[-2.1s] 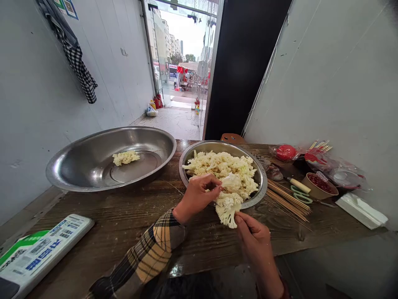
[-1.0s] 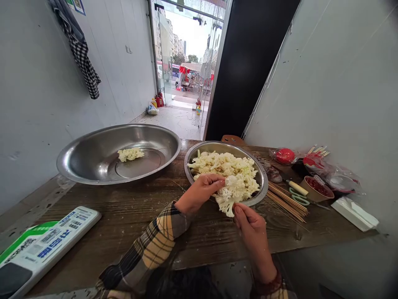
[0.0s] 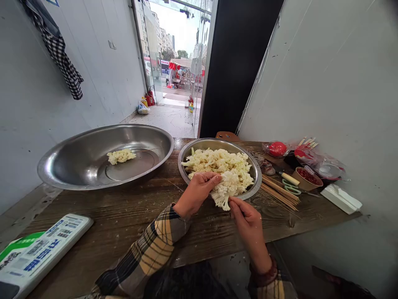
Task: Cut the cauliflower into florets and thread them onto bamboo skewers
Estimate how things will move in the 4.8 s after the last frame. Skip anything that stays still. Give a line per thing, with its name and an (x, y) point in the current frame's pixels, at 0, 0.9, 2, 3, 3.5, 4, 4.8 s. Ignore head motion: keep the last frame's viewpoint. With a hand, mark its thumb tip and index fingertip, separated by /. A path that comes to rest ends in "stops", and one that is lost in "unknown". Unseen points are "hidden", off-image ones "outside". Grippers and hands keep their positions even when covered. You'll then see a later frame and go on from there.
bamboo skewer loaded with cauliflower: (223, 194) (229, 191) (242, 192) (224, 199) (222, 200) (228, 196) (229, 196)
cauliflower floret: (228, 179) (234, 179) (245, 182) hidden hidden hidden hidden
long-stemmed cauliflower floret: hidden hidden (206, 175) (210, 183) (208, 179) (216, 176) (218, 172)
left hand: (223, 176)/(222, 187) (224, 175)/(226, 179) (209, 169)/(207, 170) (216, 170)/(215, 171) (214, 169)/(217, 165) (221, 184)/(223, 168) (220, 179)/(220, 169)
right hand: (231, 203)/(226, 199) (234, 197)/(228, 201) (246, 202)/(240, 200) (230, 206)/(224, 210) (230, 208)/(224, 209) (234, 203)/(229, 206) (235, 203)/(229, 206)

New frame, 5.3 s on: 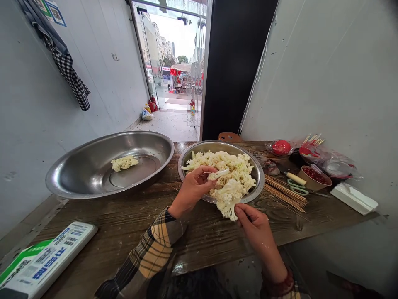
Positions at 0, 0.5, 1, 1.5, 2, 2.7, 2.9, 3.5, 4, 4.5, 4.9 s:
long-stemmed cauliflower floret: (218, 175) (219, 176) (220, 176) (219, 176) (218, 176) (216, 174) (215, 174) (218, 176) (219, 178) (223, 180) (227, 185)
left hand: (218, 182)/(217, 172) (217, 182)/(217, 174) (220, 184)/(219, 175) (217, 179)/(218, 175) (220, 185)/(222, 173) (215, 178)/(216, 175) (215, 179)/(215, 173) (218, 183)/(218, 175) (219, 183)/(217, 177) (220, 187)/(220, 180) (224, 190)/(224, 185)

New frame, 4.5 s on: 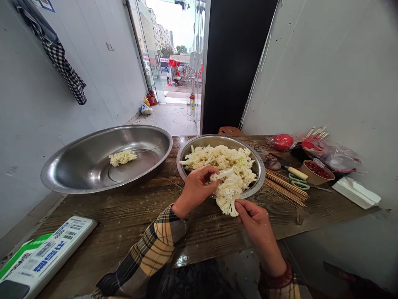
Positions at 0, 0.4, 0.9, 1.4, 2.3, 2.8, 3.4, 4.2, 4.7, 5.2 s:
bamboo skewer loaded with cauliflower: (228, 196) (229, 196) (223, 191) (217, 194) (219, 194) (271, 192) (266, 191) (263, 191) (251, 198) (233, 198)
long-stemmed cauliflower floret: (223, 175) (226, 180) (225, 176) (219, 179) (222, 179) (275, 181) (270, 181) (264, 180) (252, 185) hidden
cauliflower floret: hidden hidden hidden hidden hidden hidden hidden (221, 156) (224, 161) (230, 171)
left hand: (219, 182)/(219, 175) (223, 185)/(224, 180) (216, 173)/(222, 173) (215, 175)/(216, 178) (219, 176)/(221, 178) (215, 162)/(216, 160) (212, 175)/(216, 177) (219, 160)/(217, 159) (224, 166)/(219, 161) (226, 174)/(223, 172)
right hand: (235, 203)/(229, 206) (235, 202)/(229, 205) (231, 200)/(227, 204) (226, 208)/(222, 202) (228, 206)/(223, 203) (274, 209)/(269, 203) (272, 208)/(264, 204) (269, 208)/(261, 203) (259, 212)/(252, 207) (243, 211)/(234, 208)

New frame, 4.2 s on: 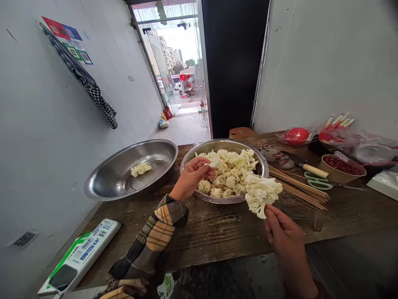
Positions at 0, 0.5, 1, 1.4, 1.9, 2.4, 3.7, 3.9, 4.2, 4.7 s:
bamboo skewer loaded with cauliflower: (261, 194) (248, 201) (230, 202) (228, 202) (228, 203) (228, 205) (204, 190) (203, 191) (204, 191) (206, 193)
long-stemmed cauliflower floret: (262, 183) (249, 189) hidden hidden hidden hidden hidden hidden hidden hidden
cauliflower floret: (213, 162) (216, 166) (221, 176) (219, 175) (220, 179) (220, 182) (202, 175) (201, 176) stops
left hand: (210, 166)/(209, 165) (214, 171)/(211, 167) (217, 179)/(215, 177) (215, 180)/(212, 179) (215, 184)/(215, 182) (214, 187)/(215, 189) (196, 174)/(205, 174) (196, 175)/(204, 175) stops
right hand: (266, 212)/(261, 206) (255, 216)/(251, 210) (237, 215)/(232, 212) (235, 215)/(231, 211) (235, 216)/(231, 211) (236, 217)/(231, 215) (212, 204)/(210, 201) (211, 204)/(209, 201) (210, 203)/(208, 203) (211, 204)/(212, 204)

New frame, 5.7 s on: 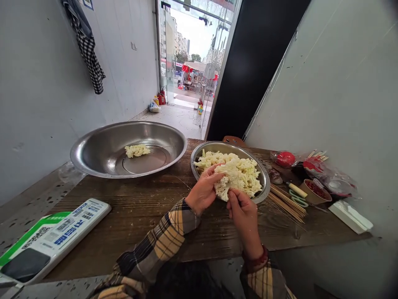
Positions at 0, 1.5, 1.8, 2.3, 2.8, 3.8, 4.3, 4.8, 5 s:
bamboo skewer loaded with cauliflower: (227, 182) (226, 184) (227, 185) (225, 185) (224, 184) (140, 152) (122, 167) (123, 161) (123, 161)
left hand: (228, 175)/(228, 165) (228, 174)/(226, 163) (230, 176)/(227, 166) (224, 170)/(223, 173) (224, 169)/(222, 172) (210, 238)/(205, 237) unknown
right hand: (230, 193)/(226, 199) (229, 195)/(225, 200) (230, 196)/(226, 200) (228, 195)/(224, 201) (228, 195)/(224, 194) (156, 150)/(157, 153) (146, 163)/(136, 163) (147, 155)/(139, 157) (183, 150)/(175, 147)

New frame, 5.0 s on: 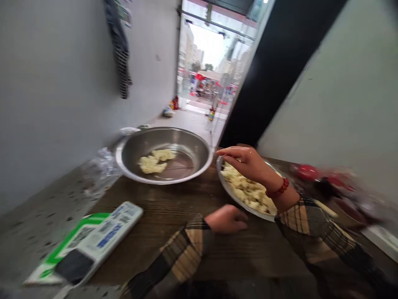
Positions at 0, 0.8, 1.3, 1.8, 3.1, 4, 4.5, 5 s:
bare bamboo skewer: hidden hidden hidden (316, 224) (308, 226) (293, 209) (282, 197) (280, 201)
small cauliflower floret: hidden hidden hidden hidden (262, 180) (263, 181) (264, 186) (268, 190)
left hand: (247, 227)/(253, 228) (257, 215)/(253, 216) (245, 207)/(243, 210) (273, 186)/(268, 184) (264, 181)/(264, 180) (269, 177)/(260, 177) (268, 182)/(259, 182) (268, 189)/(274, 187)
right hand: (225, 158)/(215, 155) (303, 218)/(300, 216) (305, 224)/(303, 228) (321, 234)/(306, 227) (313, 235)/(300, 231) unknown

